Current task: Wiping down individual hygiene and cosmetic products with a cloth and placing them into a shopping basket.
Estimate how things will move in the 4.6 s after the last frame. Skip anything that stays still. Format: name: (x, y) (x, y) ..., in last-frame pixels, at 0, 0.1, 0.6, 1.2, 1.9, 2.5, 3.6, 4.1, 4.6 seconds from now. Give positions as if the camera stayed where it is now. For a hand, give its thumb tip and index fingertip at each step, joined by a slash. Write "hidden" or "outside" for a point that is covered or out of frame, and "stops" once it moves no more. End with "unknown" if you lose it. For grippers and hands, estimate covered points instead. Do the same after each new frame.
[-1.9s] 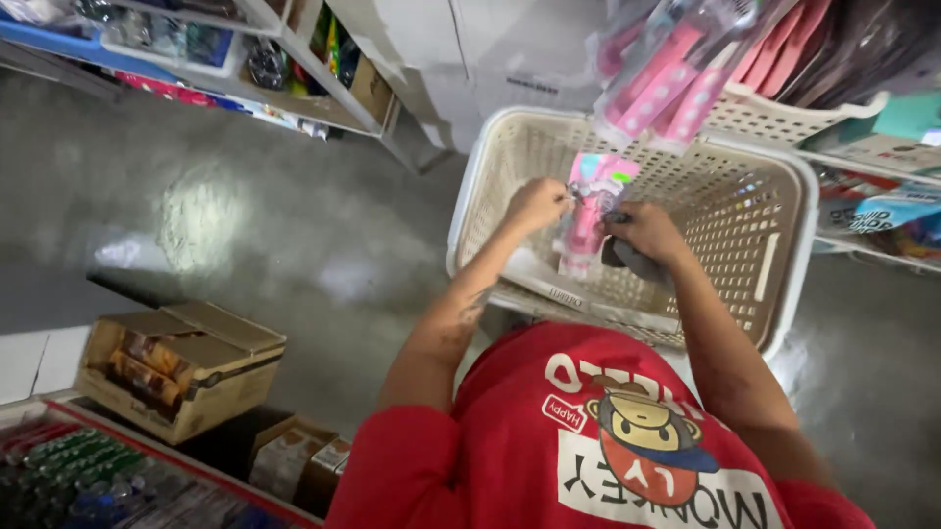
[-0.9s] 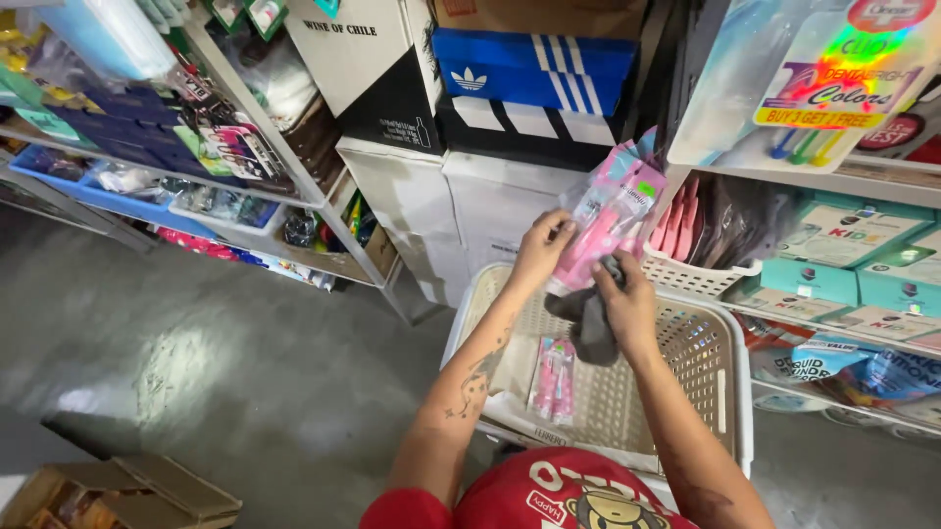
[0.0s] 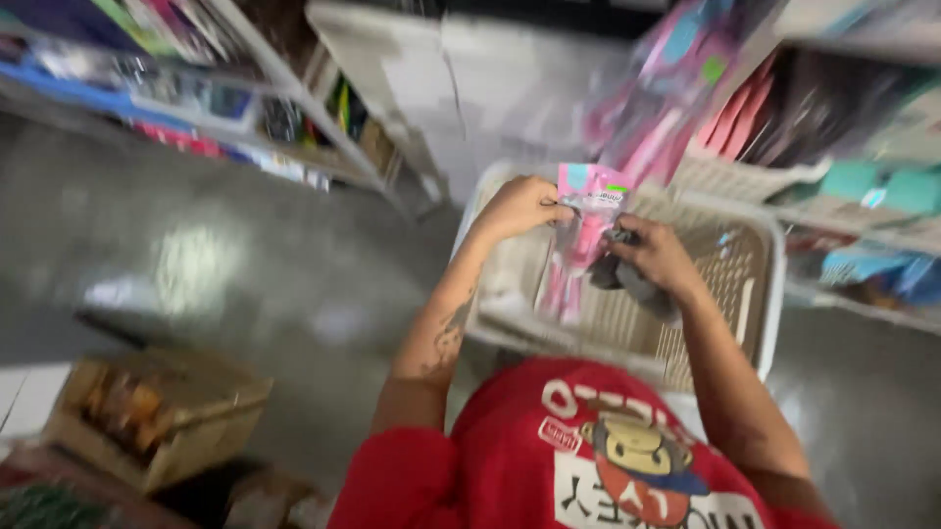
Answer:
dark gray cloth: (635, 279) (631, 318) (627, 284) (632, 220) (653, 277) (625, 314) (619, 213) (636, 288) (621, 291)
pink toothbrush pack: (588, 217) (583, 263) (552, 294) (552, 294) (552, 294) hidden hidden hidden hidden
pink toothbrush pack: hidden hidden (673, 154) (662, 101) (609, 224) (556, 299) (556, 299) (556, 299) hidden
pink toothbrush pack: hidden hidden hidden hidden hidden (695, 149) (657, 85) (600, 216) (555, 299)
left hand: (570, 219)/(560, 220) (567, 258)/(564, 259) (570, 204)/(565, 219) (617, 106)/(615, 102) (588, 219)/(568, 220) (559, 245)/(553, 254) (636, 65)/(636, 61) (581, 210)/(572, 209) (563, 228)/(560, 235)
right hand: (609, 256)/(612, 244) (604, 288)/(611, 280) (633, 240)/(636, 240) (640, 150)/(656, 137) (631, 254)/(639, 235) (607, 275)/(606, 268) (640, 135)/(647, 131) (611, 247)/(620, 241) (617, 252)/(617, 232)

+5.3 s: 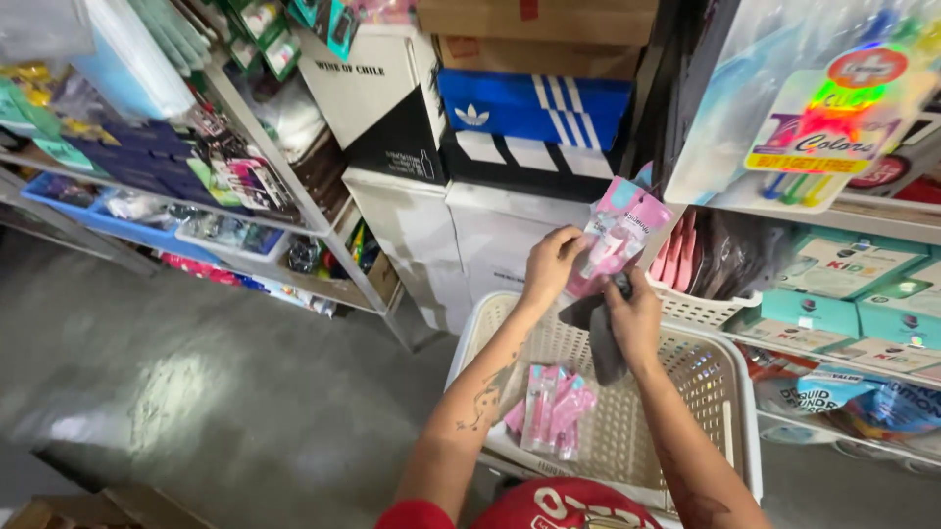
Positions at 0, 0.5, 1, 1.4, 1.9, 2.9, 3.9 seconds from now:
dark gray cloth: (603, 331) (580, 312) (568, 325) (603, 438) (596, 357) (565, 323) (622, 360)
pink toothbrush pack: (617, 235) (609, 212) (587, 231) (549, 379) (531, 411) stops
pink toothbrush pack: hidden hidden hidden (624, 253) (627, 241) (611, 221) (565, 415)
left hand: (588, 242)/(586, 237) (574, 210)/(573, 207) (567, 230)/(559, 223) (540, 377)/(538, 374) (597, 245)/(591, 225) (576, 202)/(576, 205) (591, 302)/(586, 287)
right hand: (605, 280)/(612, 275) (587, 252)/(590, 254) (576, 269)/(582, 268) (575, 395)/(578, 392) (606, 299)/(623, 275) (593, 252)/(593, 251) (629, 316)/(639, 297)

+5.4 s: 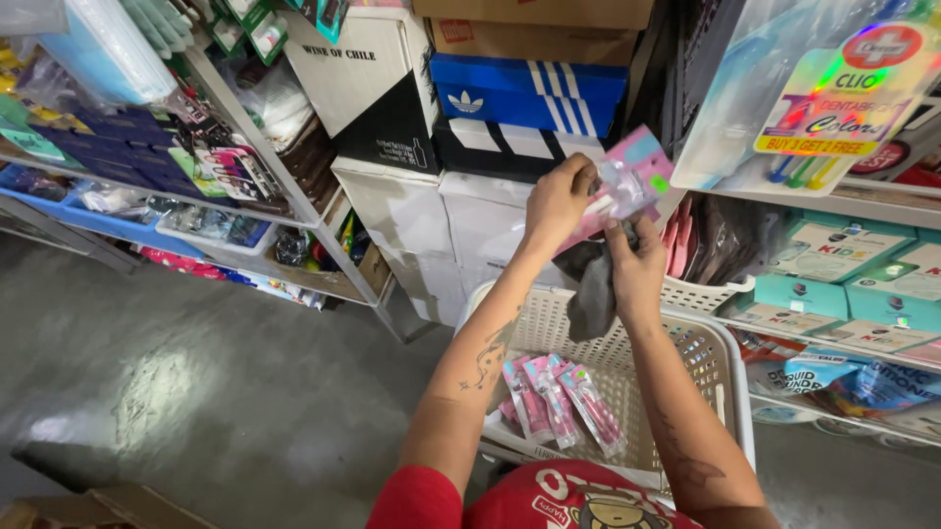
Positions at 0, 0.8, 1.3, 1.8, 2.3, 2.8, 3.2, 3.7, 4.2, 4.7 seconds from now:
dark gray cloth: (591, 291) (616, 426) (597, 340) (605, 309) (599, 301) (614, 414) (610, 316) (614, 311) (615, 329) (640, 314)
pink toothbrush pack: (617, 191) (550, 392) (567, 396) (567, 396) (567, 396) hidden hidden hidden hidden hidden
pink toothbrush pack: hidden (646, 240) (641, 225) (611, 226) (614, 217) (558, 380) (571, 403) stops
pink toothbrush pack: hidden hidden hidden hidden hidden (625, 225) (625, 225) (619, 234) (605, 258) (615, 247)
left hand: (593, 175)/(595, 177) (540, 368)/(537, 368) (614, 209)/(612, 179) (600, 194)/(604, 186) (607, 177)/(609, 169) (540, 345)/(539, 344) (588, 243)/(588, 220) (623, 210)/(626, 201) (644, 202)/(645, 190) (661, 167)/(657, 155)
right hand: (610, 221)/(612, 225) (588, 385)/(588, 372) (603, 297)/(632, 258) (616, 243)/(620, 240) (611, 240)/(615, 236) (578, 372)/(581, 369) (625, 271)/(632, 258) (622, 261)/(626, 258) (626, 256)/(624, 249) (647, 235)/(644, 223)

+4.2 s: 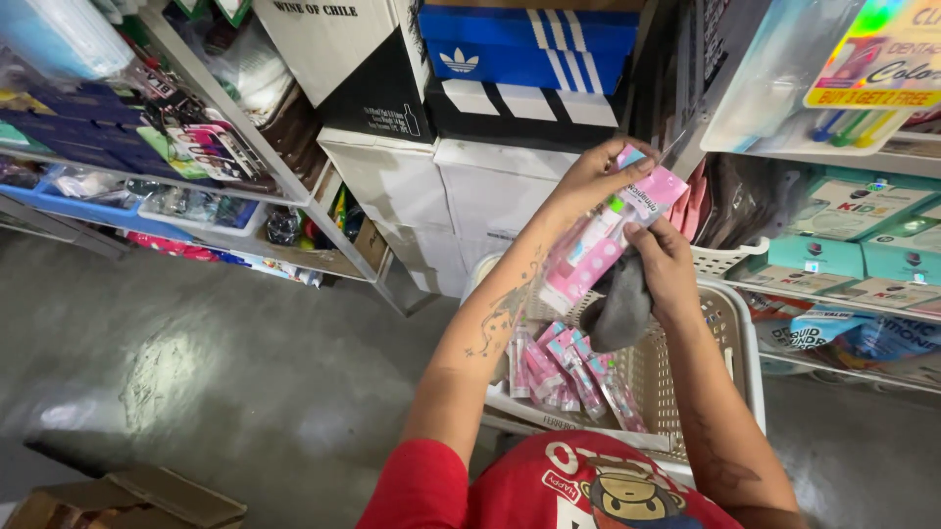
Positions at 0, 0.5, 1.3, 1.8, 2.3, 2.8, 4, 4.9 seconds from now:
dark gray cloth: (622, 304) (649, 288) (706, 327) (703, 340) (723, 318) (730, 302) (665, 361) (557, 333)
pink toothbrush pack: (610, 231) (622, 220) (677, 265) (664, 286) (672, 282) (684, 249) (594, 326) (549, 287)
left hand: (652, 169)/(652, 155) (671, 130)/(666, 116) (721, 166)/(709, 162) (677, 194)/(685, 193) (689, 194)/(699, 186) (656, 188)/(671, 180) (598, 330)/(587, 311) (549, 279)/(560, 278)
right hand: (632, 227)/(630, 220) (655, 205)/(652, 192) (702, 246)/(698, 236) (693, 266)/(682, 250) (702, 255)/(695, 235) (728, 224)/(721, 194) (673, 304)/(664, 300) (560, 319)/(572, 284)

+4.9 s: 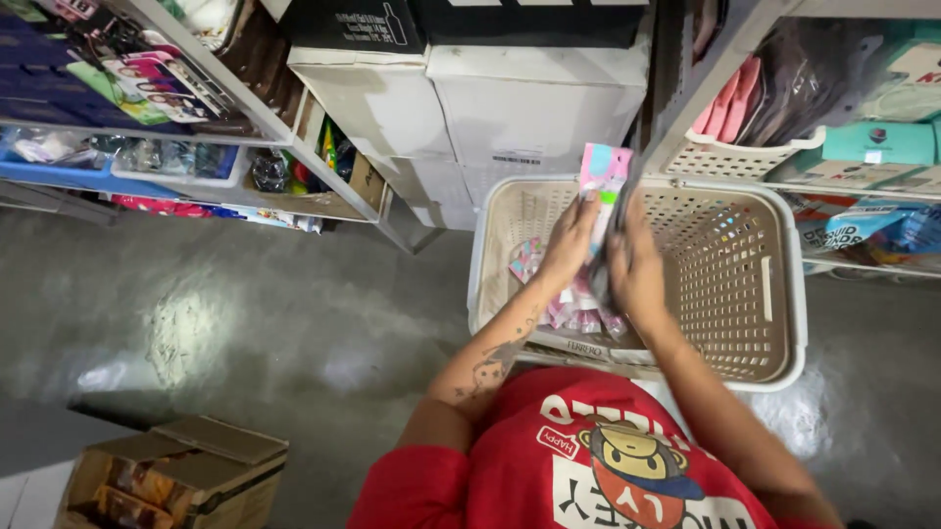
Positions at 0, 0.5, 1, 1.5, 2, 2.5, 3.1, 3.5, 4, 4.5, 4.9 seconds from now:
dark gray cloth: (610, 250) (605, 208) (653, 245) (615, 260) (626, 249) (689, 207) (622, 167) (714, 134) (711, 238) (615, 244) (606, 272)
pink toothbrush pack: (600, 198) (609, 186) (656, 219) (644, 222) (657, 226) (644, 216) (645, 169) (651, 213) (607, 203) (610, 186) (610, 181)
left hand: (601, 190)/(607, 189) (596, 206)/(605, 212) (614, 196)/(609, 179) (688, 241)/(701, 210) (676, 197)/(676, 178) (620, 192)/(599, 171) (617, 206)/(634, 184) (636, 198)/(631, 192) (591, 183)/(599, 182) (583, 185)/(607, 192) (596, 179)/(589, 162)
right hand: (613, 234)/(626, 193) (597, 270)/(599, 226) (664, 299)/(641, 255) (685, 234)/(680, 198) (660, 264)/(654, 228) (663, 226)/(663, 213) (604, 221)/(605, 175) (692, 163)/(720, 121) (742, 190)/(727, 174) (600, 278)/(603, 238) (591, 305)/(590, 266)

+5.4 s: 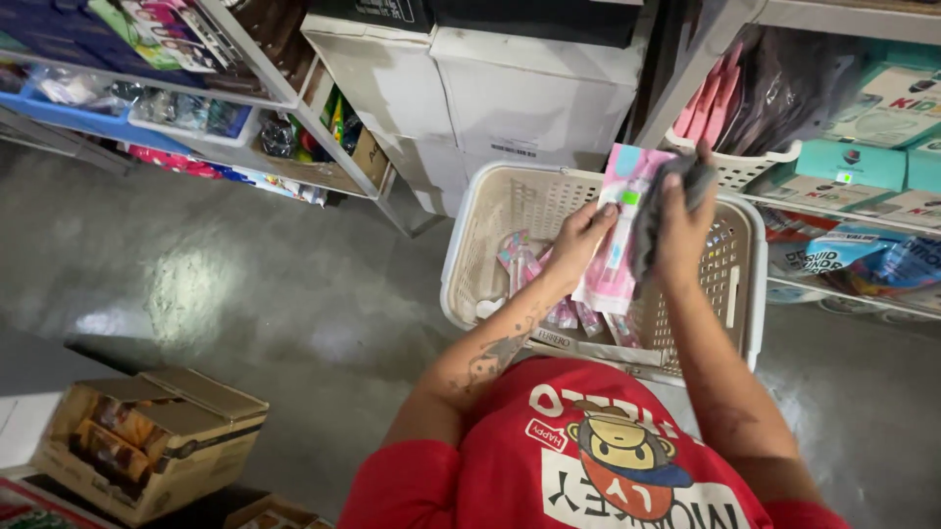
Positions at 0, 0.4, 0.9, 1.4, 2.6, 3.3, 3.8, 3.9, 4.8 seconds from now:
dark gray cloth: (662, 209) (597, 256) (600, 217) (667, 192) (607, 290) (596, 191) (603, 195) (614, 192) (536, 207)
pink toothbrush pack: (619, 228) (627, 204) (614, 169) (596, 230) (578, 187) (596, 188) (590, 188) (583, 198) (543, 169)
left hand: (616, 211)/(620, 207) (596, 194)/(607, 199) (624, 187)/(635, 203) (616, 210)/(640, 224) (568, 168)/(586, 167) (579, 182)/(590, 175) (577, 186)/(584, 174) (568, 188)/(576, 177) (500, 145)/(534, 147)
right hand: (670, 178)/(707, 143) (596, 254)/(594, 207) (599, 246)/(609, 209) (722, 163)/(758, 158) (594, 283)/(585, 268) (589, 202)/(590, 171) (598, 165)/(626, 120) (626, 162)/(652, 125) (542, 221)/(544, 177)

